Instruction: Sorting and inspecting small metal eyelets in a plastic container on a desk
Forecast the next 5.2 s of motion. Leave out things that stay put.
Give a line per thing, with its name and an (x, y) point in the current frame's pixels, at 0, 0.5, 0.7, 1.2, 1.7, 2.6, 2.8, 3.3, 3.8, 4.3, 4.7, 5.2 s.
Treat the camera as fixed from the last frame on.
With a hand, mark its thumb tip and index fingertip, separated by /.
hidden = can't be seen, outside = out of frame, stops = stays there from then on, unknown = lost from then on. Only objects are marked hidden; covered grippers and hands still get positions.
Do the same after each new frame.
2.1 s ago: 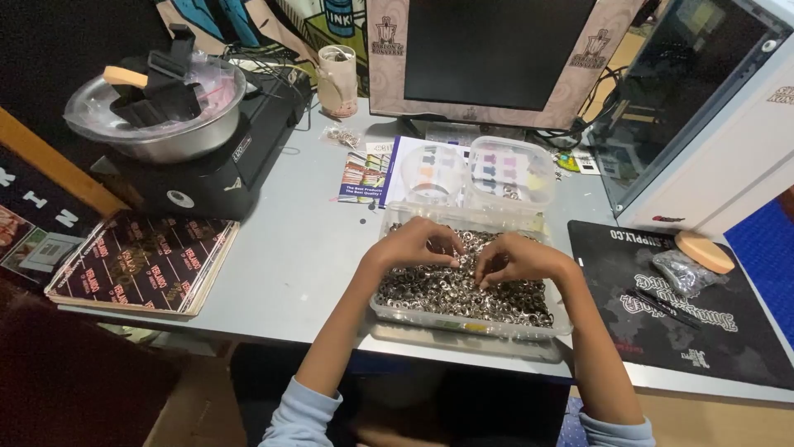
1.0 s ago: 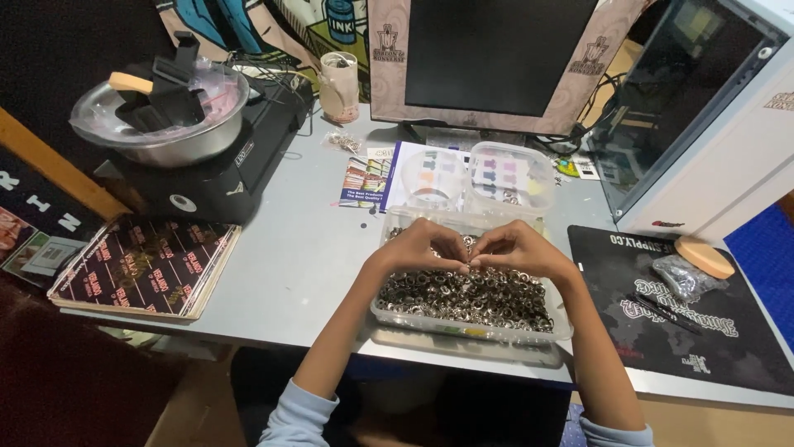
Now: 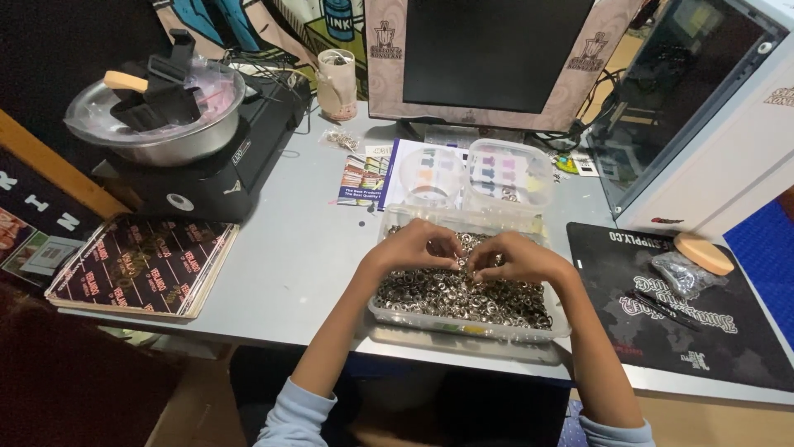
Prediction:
small silver eyelet: (471, 273) (480, 226) (503, 200) hidden hidden hidden hidden hidden hidden hidden hidden hidden
small silver eyelet: hidden hidden hidden hidden (483, 260) (509, 200) hidden hidden hidden hidden hidden hidden
right hand: (471, 282)/(466, 276) (479, 231)/(475, 218) (501, 204)/(502, 193) (509, 205)/(508, 190) (484, 265)/(478, 259) (513, 202)/(509, 194) (520, 201)/(518, 186) (475, 256)/(465, 253) (477, 263)/(476, 260) (475, 264)/(459, 255) (471, 267)/(456, 254) (467, 266)/(460, 252)

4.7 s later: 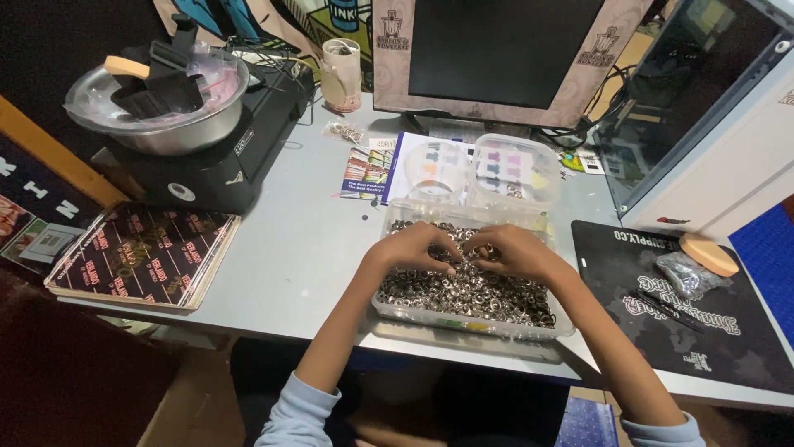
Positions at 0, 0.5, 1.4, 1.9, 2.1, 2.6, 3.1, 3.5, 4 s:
small silver eyelet washer: hidden (461, 253) (469, 237) (469, 230) (471, 235) (468, 233) (433, 186) hidden hidden
left hand: (456, 276)/(463, 262) (458, 259)/(464, 246) (463, 244)/(465, 233) (465, 241)/(465, 229) (464, 248)/(462, 231) (462, 239)/(462, 231) (428, 191)/(434, 183) (437, 200)/(445, 192) (451, 222)/(457, 213)
right hand: (474, 264)/(460, 250) (470, 263)/(464, 248) (473, 242)/(463, 229) (479, 235)/(472, 223) (479, 234)/(474, 221) (475, 241)/(468, 231) (476, 249)/(466, 242) (436, 290)/(427, 262) (490, 305)/(479, 303)

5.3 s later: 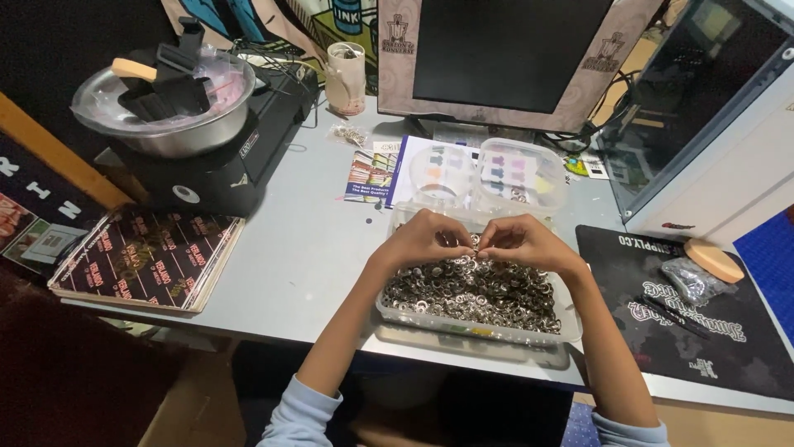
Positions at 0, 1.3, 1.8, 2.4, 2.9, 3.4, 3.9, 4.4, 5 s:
left hand: (471, 256)/(472, 246) (455, 216)/(464, 209) (461, 264)/(466, 253) (467, 270)/(470, 261) (466, 262)/(465, 254) stops
right hand: (479, 258)/(477, 254) (478, 263)/(468, 247) (476, 282)/(471, 277) (474, 271)/(471, 264) (477, 265)/(471, 254) (477, 267)/(473, 255) (480, 265)/(478, 255) (483, 285)/(478, 278) (475, 261)/(472, 253)

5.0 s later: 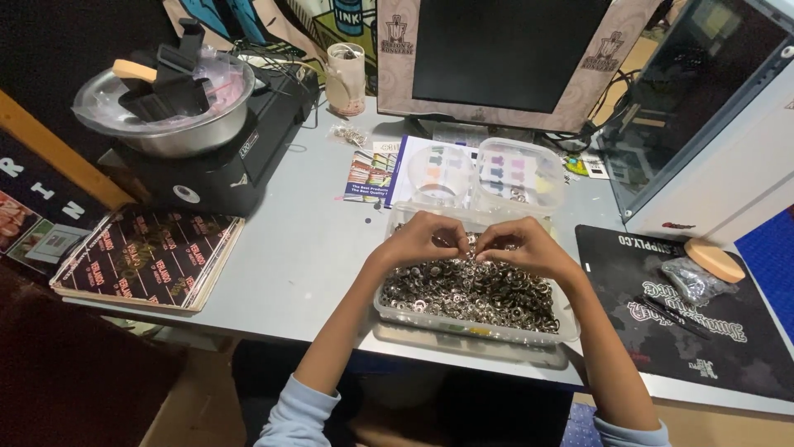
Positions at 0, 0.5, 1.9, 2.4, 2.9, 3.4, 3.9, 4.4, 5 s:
small silver eyelet: (470, 255) (464, 255) (471, 249) (472, 257) (515, 198) hidden hidden hidden hidden
small silver eyelet: hidden hidden hidden hidden hidden hidden (473, 254) (516, 197) hidden
left hand: (463, 260)/(466, 251) (463, 264)/(465, 252) (468, 256)/(474, 232) (468, 260)/(472, 238) (467, 250)/(470, 227) (468, 246)/(469, 228) (470, 265)/(471, 248) (455, 279)/(463, 274) (454, 285)/(461, 277)
right hand: (474, 260)/(470, 252) (472, 265)/(463, 255) (475, 257)/(468, 241) (473, 262)/(469, 250) (514, 199)/(517, 192) (493, 220)/(488, 210) (477, 260)/(471, 250) (520, 204)/(511, 191) (495, 231)/(484, 220)

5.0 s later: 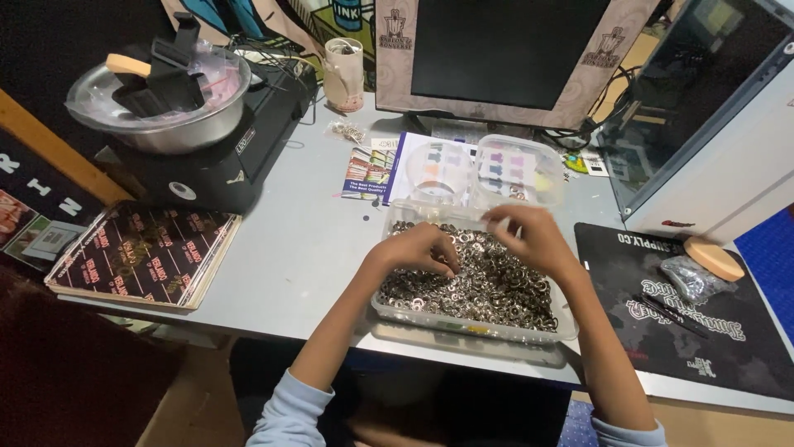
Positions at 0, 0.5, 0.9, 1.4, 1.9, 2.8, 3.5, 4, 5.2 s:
small silver eyelet washer: hidden hidden hidden (468, 250) (470, 259) (441, 190) hidden hidden hidden
left hand: (452, 282)/(459, 275) (451, 282)/(453, 275) (453, 276)/(456, 269) (463, 252)/(466, 244) (466, 271)/(467, 260) (443, 195)/(438, 192) (462, 229)/(457, 225) (459, 240)/(458, 233) (454, 272)/(461, 249)
right hand: (493, 228)/(482, 218) (504, 300)/(498, 284) (467, 304)/(448, 284) (477, 262)/(469, 260) (475, 261)/(471, 256) (467, 273)/(463, 265) (471, 324)/(439, 281) (421, 309)/(397, 300) (498, 274)/(470, 254)

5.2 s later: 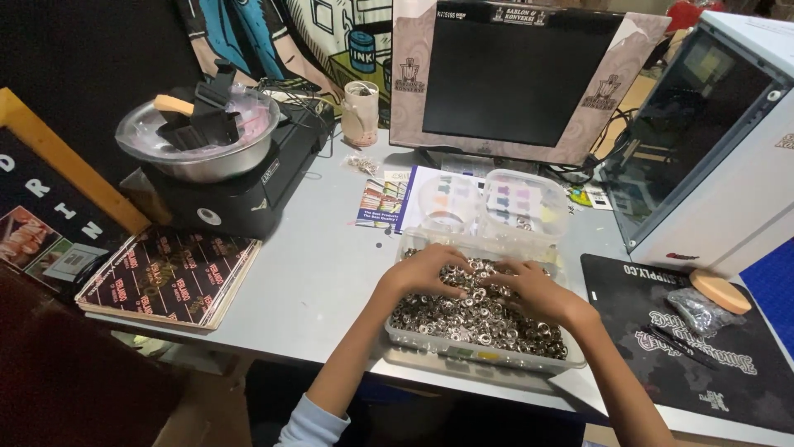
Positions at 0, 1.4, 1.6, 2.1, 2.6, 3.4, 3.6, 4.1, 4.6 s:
small silver eyelet: hidden (468, 263) (476, 266) (471, 269) (477, 276) (472, 272) (471, 271) (497, 239) (522, 212)
left hand: (466, 297)/(472, 275) (461, 275)/(463, 263) (470, 272)/(471, 265) (468, 276)/(472, 261) (472, 284)/(476, 268) (469, 277)/(471, 266) (469, 276)/(471, 263) (462, 299)/(465, 283) (460, 297)/(467, 287)
right hand: (508, 301)/(480, 281) (479, 263)/(468, 264) (488, 270)/(480, 271) (487, 278)/(474, 267) (480, 284)/(472, 271) (481, 294)/(467, 272) (483, 293)/(470, 277) (493, 243)/(496, 240) (521, 216)/(526, 212)

